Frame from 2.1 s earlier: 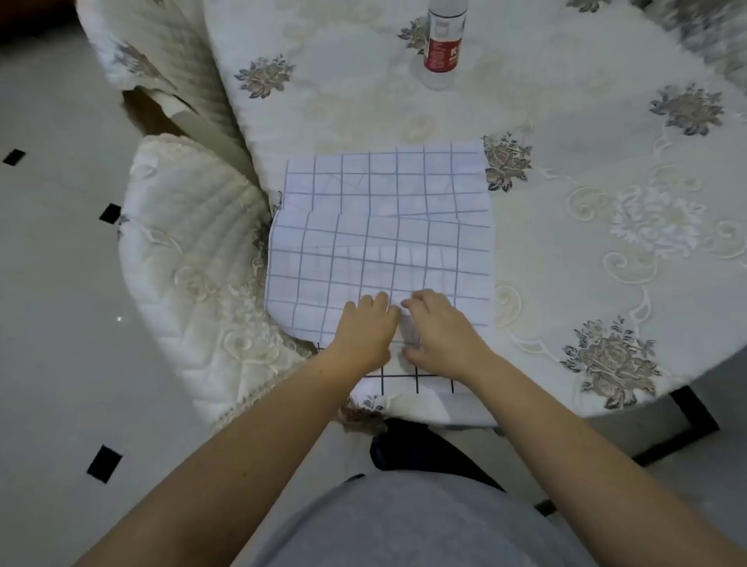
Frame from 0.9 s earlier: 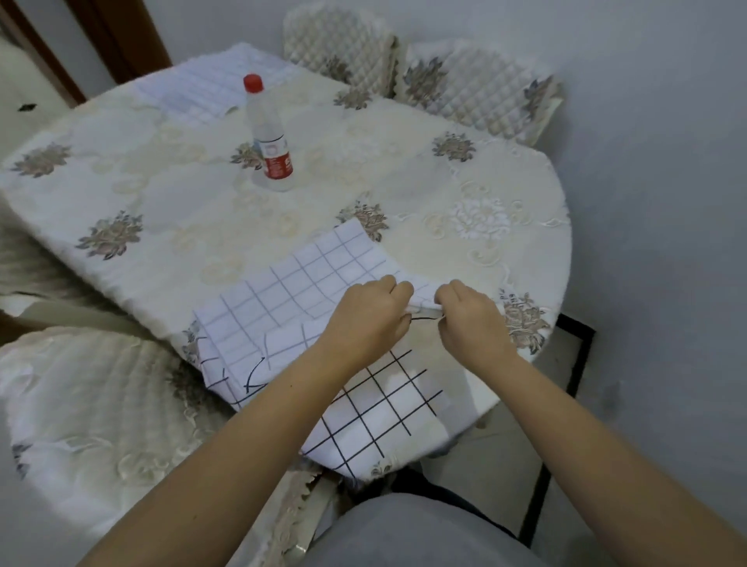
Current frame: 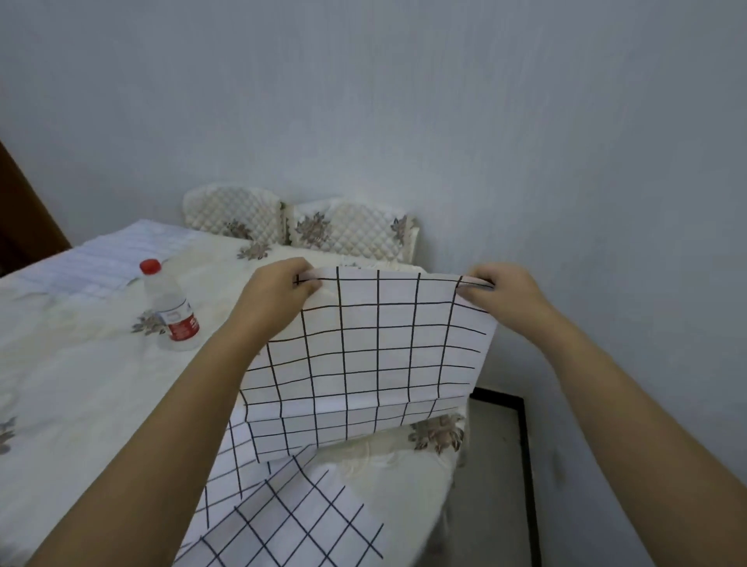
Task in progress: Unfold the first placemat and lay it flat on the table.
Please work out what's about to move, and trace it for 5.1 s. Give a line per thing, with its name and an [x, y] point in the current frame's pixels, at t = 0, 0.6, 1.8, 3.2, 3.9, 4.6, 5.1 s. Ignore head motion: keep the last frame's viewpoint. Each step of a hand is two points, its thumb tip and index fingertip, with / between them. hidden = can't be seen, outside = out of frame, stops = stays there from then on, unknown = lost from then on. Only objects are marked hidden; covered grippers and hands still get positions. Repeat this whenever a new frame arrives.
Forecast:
white grid-pattern placemat: [364, 362] [367, 320] [356, 351] [372, 394] [371, 401] [378, 310] [375, 322]
left hand: [318, 273]/[309, 284] [258, 204]/[255, 211] [233, 321]/[228, 338] [300, 357]/[293, 347] [374, 444]/[382, 412] [341, 302]/[352, 287] [352, 359]/[368, 330]
right hand: [459, 287]/[470, 298] [475, 210]/[474, 215] [470, 315]/[467, 321] [441, 345]/[447, 340] [415, 491]/[392, 440] [416, 286]/[407, 285] [432, 340]/[414, 333]

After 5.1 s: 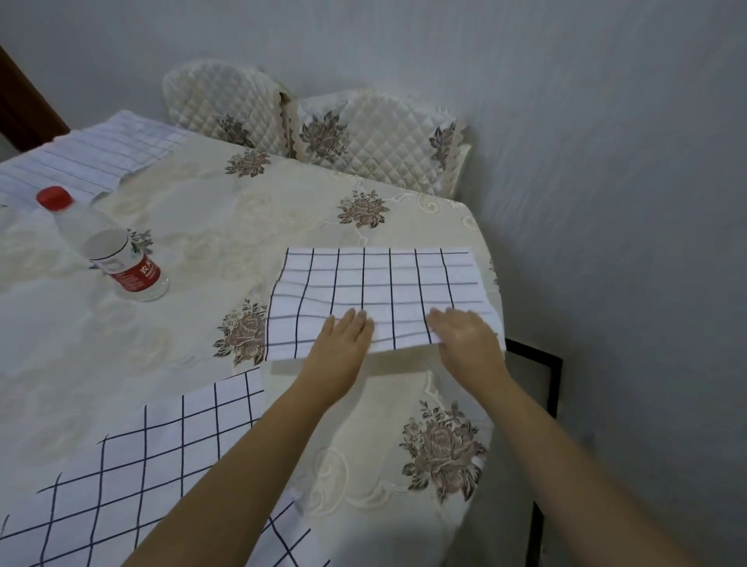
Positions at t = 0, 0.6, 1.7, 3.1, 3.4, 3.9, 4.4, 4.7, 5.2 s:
white grid-pattern placemat: [379, 298] [380, 337] [380, 336] [380, 336] [380, 336] [380, 336] [380, 336] [379, 338] [374, 317]
left hand: [341, 348]/[368, 308] [369, 376]/[374, 367] [303, 300]/[289, 278] [333, 356]/[317, 327] [337, 354]/[318, 328] [333, 370]/[314, 341] [393, 406]/[374, 370] [378, 432]/[380, 422] [367, 349]/[374, 355]
right hand: [459, 337]/[434, 319] [393, 380]/[394, 364] [449, 291]/[458, 271] [430, 347]/[437, 319] [429, 344]/[445, 319] [433, 369]/[441, 341] [410, 411]/[424, 379] [453, 453]/[441, 409] [416, 347]/[423, 352]

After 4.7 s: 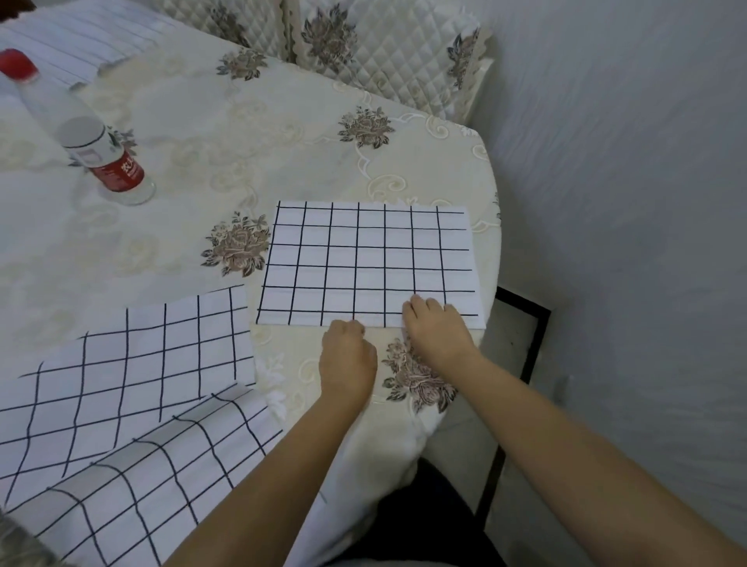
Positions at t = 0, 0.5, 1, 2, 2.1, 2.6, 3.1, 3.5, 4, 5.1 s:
white grid-pattern placemat: [371, 260] [368, 238] [336, 171] [364, 43] [362, 77] [343, 143] [352, 165] [350, 174] stops
left hand: [362, 347]/[364, 338] [358, 267]/[364, 273] [312, 120]/[331, 134] [317, 61]/[323, 60] [308, 98]/[314, 102] [290, 171]/[291, 175] [295, 188]/[290, 193] [300, 194]/[299, 208] [296, 184]/[281, 170] [320, 184]/[297, 176]
right hand: [433, 373]/[426, 332] [407, 271]/[414, 274] [362, 183]/[363, 184] [384, 59]/[378, 59] [374, 95]/[369, 100] [352, 180]/[363, 190] [350, 206]/[358, 210] [353, 213]/[364, 216] [316, 192]/[311, 190] [347, 188]/[334, 172]

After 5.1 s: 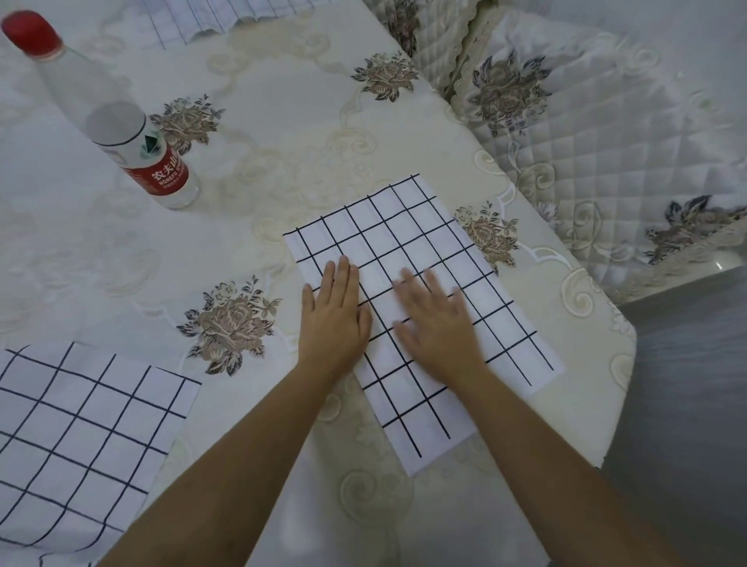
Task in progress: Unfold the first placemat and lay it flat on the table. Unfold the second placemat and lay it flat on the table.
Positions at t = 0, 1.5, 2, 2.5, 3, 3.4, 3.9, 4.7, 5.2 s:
white grid-pattern placemat: [72, 468] [72, 468] [72, 468] [72, 468] [72, 468] [72, 468] [72, 468] outside outside
left hand: [365, 302]/[351, 267] [347, 295]/[321, 272] [342, 285]/[320, 255] [365, 297]/[350, 262] [393, 389]/[381, 350] [351, 418]/[351, 378] [225, 495]/[241, 467] outside outside
right hand: [398, 320]/[400, 283] [374, 320]/[390, 284] [378, 320]/[397, 285] [451, 313]/[460, 282] [414, 385]/[418, 346] [440, 389]/[450, 341] [284, 490]/[288, 442] outside outside

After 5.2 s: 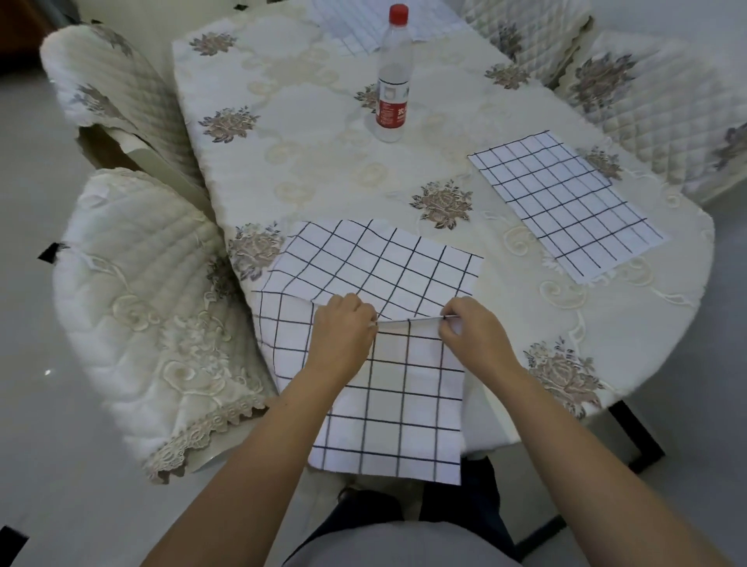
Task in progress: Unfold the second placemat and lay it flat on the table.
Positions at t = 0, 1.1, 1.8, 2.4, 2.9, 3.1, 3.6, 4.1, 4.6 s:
white grid-pattern placemat: [379, 321] [443, 296] [411, 271] [379, 291] [379, 299] [380, 299] [391, 277] stops
left hand: [368, 344]/[367, 331] [387, 250]/[402, 244] [318, 216]/[332, 216] [366, 179]/[372, 161] [380, 262]/[375, 242] [368, 266]/[366, 245] [332, 307]/[331, 298] [325, 319]/[326, 300] [314, 315]/[322, 296]
right hand: [445, 319]/[443, 318] [520, 241]/[514, 243] [478, 241]/[479, 247] [439, 234]/[454, 243] [451, 267]/[451, 273] [461, 284]/[468, 272] [360, 327]/[396, 308] [343, 367]/[391, 336] [342, 366]/[408, 340]

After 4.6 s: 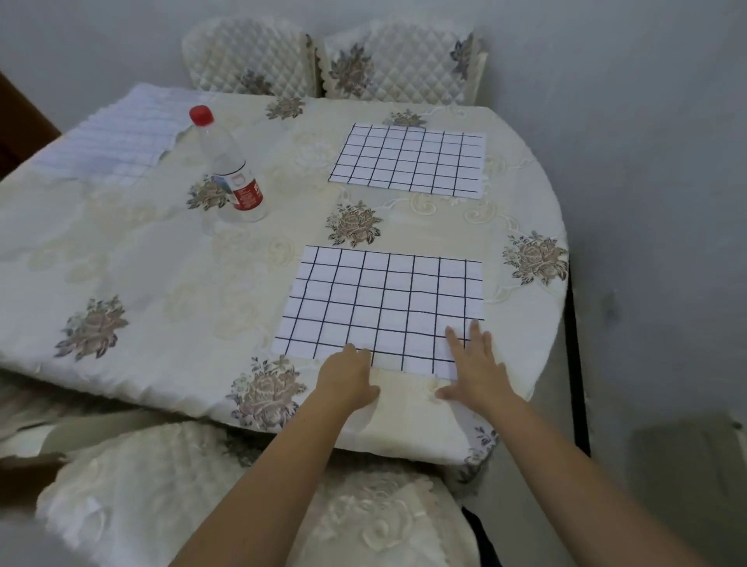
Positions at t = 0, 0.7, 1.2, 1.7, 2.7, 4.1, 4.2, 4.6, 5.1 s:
left hand: [377, 382]/[363, 364] [320, 357]/[303, 303] [312, 343]/[299, 293] [310, 329]/[299, 283] [361, 254]/[359, 231] [317, 250]/[318, 231] [349, 252]/[353, 229] [328, 247]/[327, 226] [362, 262]/[371, 243]
right hand: [435, 391]/[451, 325] [400, 386]/[445, 331] [388, 366]/[434, 323] [384, 354]/[430, 318] [370, 268]/[383, 260] [442, 270]/[453, 255] [405, 258]/[415, 237] [421, 262]/[442, 246] [364, 283]/[375, 269]

